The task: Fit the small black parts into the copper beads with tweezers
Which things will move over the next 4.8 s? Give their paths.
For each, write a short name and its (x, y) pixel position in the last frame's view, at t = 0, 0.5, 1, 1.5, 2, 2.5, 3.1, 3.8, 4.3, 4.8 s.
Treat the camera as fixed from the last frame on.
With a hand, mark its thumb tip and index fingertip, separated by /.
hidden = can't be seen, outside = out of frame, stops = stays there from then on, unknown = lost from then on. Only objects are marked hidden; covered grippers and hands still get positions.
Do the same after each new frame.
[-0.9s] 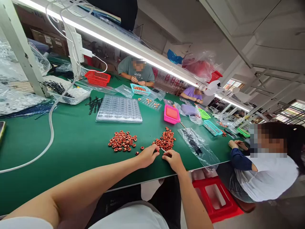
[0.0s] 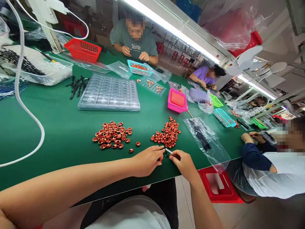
metal tweezers: (173, 154) (170, 153) (169, 152) (169, 154) (171, 155) (172, 156) (188, 155) (182, 159) stops
copper bead: (159, 160) (161, 161) (160, 162) (159, 163) (159, 162) (158, 166) (157, 156) (158, 152) stops
left hand: (160, 162)/(161, 164) (160, 163)/(163, 164) (159, 164)/(161, 166) (159, 164)/(161, 166) (159, 164)/(161, 165) (158, 166)/(159, 167) (156, 156)/(158, 159) (157, 152)/(160, 154) stops
right hand: (171, 156)/(171, 158) (168, 154)/(166, 156) (165, 155)/(165, 155) (165, 153)/(165, 157) (167, 154)/(167, 157) (169, 156)/(167, 158) (184, 152)/(178, 151) (173, 161)/(173, 158) stops

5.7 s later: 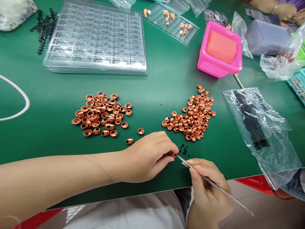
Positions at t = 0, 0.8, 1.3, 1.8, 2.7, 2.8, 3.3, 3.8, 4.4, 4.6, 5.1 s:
metal tweezers: (214, 184) (209, 193) (206, 194) (209, 194) (211, 192) (211, 192) (213, 189) (203, 195) (190, 201) (189, 201) (186, 204)
copper bead: (174, 155) (174, 154) (174, 154) (174, 154) (172, 159) (173, 159) (176, 158) (177, 158) (175, 170) (175, 171) (173, 172)
left hand: (172, 156)/(177, 158) (173, 156)/(177, 156) (173, 155)/(178, 156) (173, 155)/(178, 156) (170, 158)/(176, 164) (171, 158)/(176, 162) (174, 157)/(181, 161) (175, 159)/(180, 163) (174, 171)/(181, 177) (174, 172)/(180, 178) (173, 171)/(178, 177)
right hand: (192, 172)/(196, 170) (187, 172)/(189, 172) (186, 174)/(189, 174) (187, 174)/(189, 173) (188, 173)/(189, 173) (187, 173)/(188, 173) (190, 172)/(193, 173) unknown

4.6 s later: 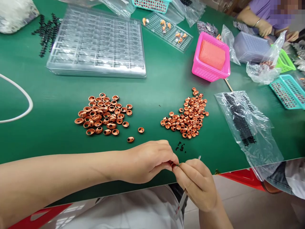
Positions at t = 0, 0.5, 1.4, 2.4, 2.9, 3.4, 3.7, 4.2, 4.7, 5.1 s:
metal tweezers: (186, 191) (184, 193) hidden (205, 180) (222, 175) (228, 171) (219, 170) (213, 167) (212, 169) (211, 170)
copper bead: (163, 123) (163, 123) (163, 123) (163, 123) (163, 128) (164, 151) (163, 151) (174, 153) (174, 150) (174, 150)
left hand: (173, 166)/(178, 170) (171, 165)/(176, 170) (173, 162)/(178, 165) (159, 133)/(159, 124) (161, 132)/(164, 131) (162, 151)/(171, 151) (161, 152)/(165, 153) (172, 154)/(176, 155) stops

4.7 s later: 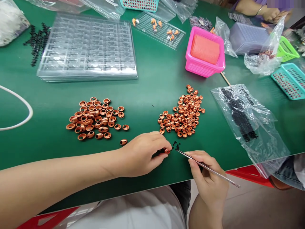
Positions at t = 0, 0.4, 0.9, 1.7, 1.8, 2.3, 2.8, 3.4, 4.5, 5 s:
metal tweezers: (208, 169) (207, 170) (205, 180) (198, 187) (197, 187) (197, 186) (199, 186) (199, 184) (200, 184) (196, 188)
small black part: (176, 149) (177, 150) (170, 153) hidden hidden hidden hidden hidden hidden hidden
right hand: (191, 161)/(193, 158) (190, 162)/(191, 160) (186, 167)/(188, 167) (179, 169)/(178, 169) (179, 169)/(178, 169) (179, 168)/(178, 168) (180, 168)/(180, 168) (180, 167)/(179, 167) (180, 167)/(180, 168) (177, 171)/(177, 169)

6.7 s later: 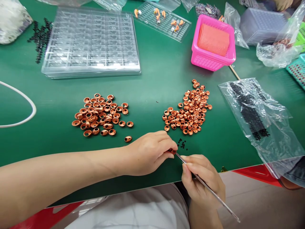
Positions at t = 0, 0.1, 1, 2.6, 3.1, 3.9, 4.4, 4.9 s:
metal tweezers: (208, 187) (207, 187) (206, 186) hidden (185, 191) (183, 195) (183, 193) (188, 178)
copper bead: (173, 151) (173, 151) (173, 152) (175, 155) (172, 163) (171, 166) (168, 160) hidden
left hand: (173, 152)/(176, 153) (173, 152)/(176, 152) (173, 152)/(175, 153) (174, 158)/(179, 159) (172, 165)/(177, 167) (171, 167)/(175, 171) (167, 162)/(169, 163) (135, 140)/(143, 127)

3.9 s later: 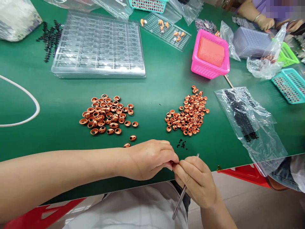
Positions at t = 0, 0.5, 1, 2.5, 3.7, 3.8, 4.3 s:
metal tweezers: (184, 190) (184, 188) (188, 174) (228, 161) (225, 163) stops
copper bead: (169, 129) (169, 129) (169, 129) (169, 131) (171, 149) (171, 149) (171, 152)
left hand: (174, 164)/(177, 168) (170, 160)/(171, 161) (140, 139)/(147, 127) (170, 135)/(168, 132) (167, 149)/(167, 151) (168, 151)/(166, 151) (170, 151)/(174, 153)
right hand: (177, 173)/(170, 168) (179, 165)/(178, 167) (182, 161)/(182, 163) (221, 156)/(213, 152) (206, 154)/(205, 151) stops

